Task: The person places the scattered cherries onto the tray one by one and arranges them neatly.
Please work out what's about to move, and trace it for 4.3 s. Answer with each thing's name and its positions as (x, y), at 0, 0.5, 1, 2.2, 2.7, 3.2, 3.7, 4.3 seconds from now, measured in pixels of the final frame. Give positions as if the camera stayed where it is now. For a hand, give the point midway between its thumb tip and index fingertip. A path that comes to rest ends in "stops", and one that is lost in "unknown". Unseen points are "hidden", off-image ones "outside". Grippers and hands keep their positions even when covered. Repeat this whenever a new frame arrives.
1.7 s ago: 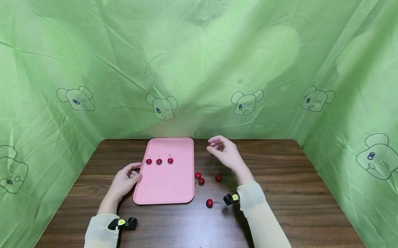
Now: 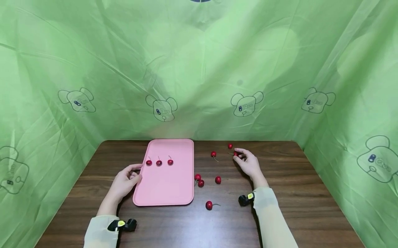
red cherry: (236, 154) (235, 156) (234, 156) (237, 155) (235, 153) (231, 152) (225, 149) (207, 146)
right hand: (235, 153) (234, 156) (233, 156) (235, 156) (234, 154) (230, 153) (224, 150) (205, 148)

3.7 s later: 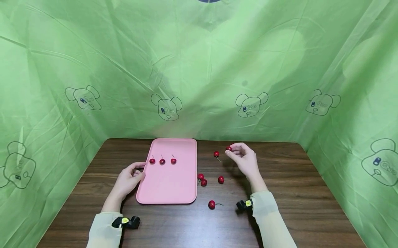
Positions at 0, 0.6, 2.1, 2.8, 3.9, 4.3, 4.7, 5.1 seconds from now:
red cherry: (228, 149) (211, 145) (186, 159) stops
right hand: (228, 150) (209, 147) (185, 161) (184, 162) (187, 159) (194, 160) (206, 163) (214, 167)

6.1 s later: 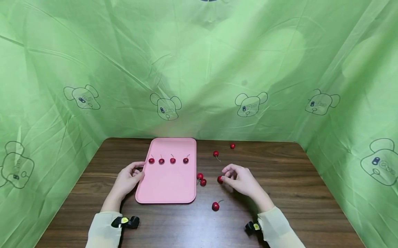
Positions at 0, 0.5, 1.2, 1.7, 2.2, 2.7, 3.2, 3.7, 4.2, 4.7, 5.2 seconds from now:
red cherry: (220, 179) (220, 179) (220, 177) (219, 177) (220, 177) (220, 173) (197, 155) (169, 154) (153, 167) (150, 170) (148, 172)
right hand: (222, 177) (221, 180) (218, 180) (218, 180) (219, 180) (218, 174) (195, 156) (166, 156) (150, 168) (146, 171) (145, 174)

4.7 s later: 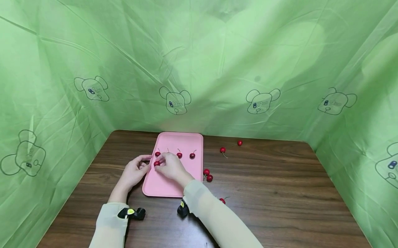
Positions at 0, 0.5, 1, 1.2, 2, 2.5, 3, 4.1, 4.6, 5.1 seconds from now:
red cherry: (223, 201) (223, 201) (223, 201) (223, 201) (223, 201) (223, 201) (222, 202) (221, 201) (220, 200) (219, 191)
right hand: (153, 165) (152, 168) (157, 165) (164, 162) (213, 162) (223, 188) (222, 203) (221, 204) (219, 203) (217, 194)

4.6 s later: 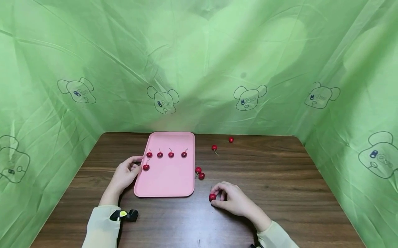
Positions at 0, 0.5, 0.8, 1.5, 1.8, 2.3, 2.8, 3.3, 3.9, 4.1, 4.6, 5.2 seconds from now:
red cherry: (212, 197) (210, 189) (202, 176) (184, 159) (172, 159) (161, 162) (158, 165) stops
right hand: (210, 201) (208, 192) (201, 178) (182, 161) (170, 162) (158, 165) (155, 168) (156, 169) (157, 169) (162, 166) (194, 163) (209, 168)

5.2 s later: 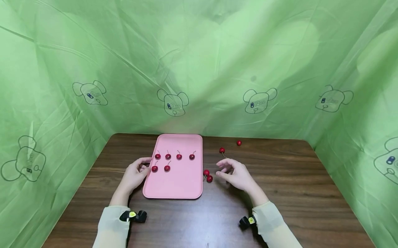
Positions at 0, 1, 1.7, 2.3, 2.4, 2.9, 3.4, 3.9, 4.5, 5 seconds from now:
right hand: (217, 171) (210, 180) (208, 182) (208, 183) (208, 183) (208, 184) (207, 184) (207, 186) (208, 188) (210, 189)

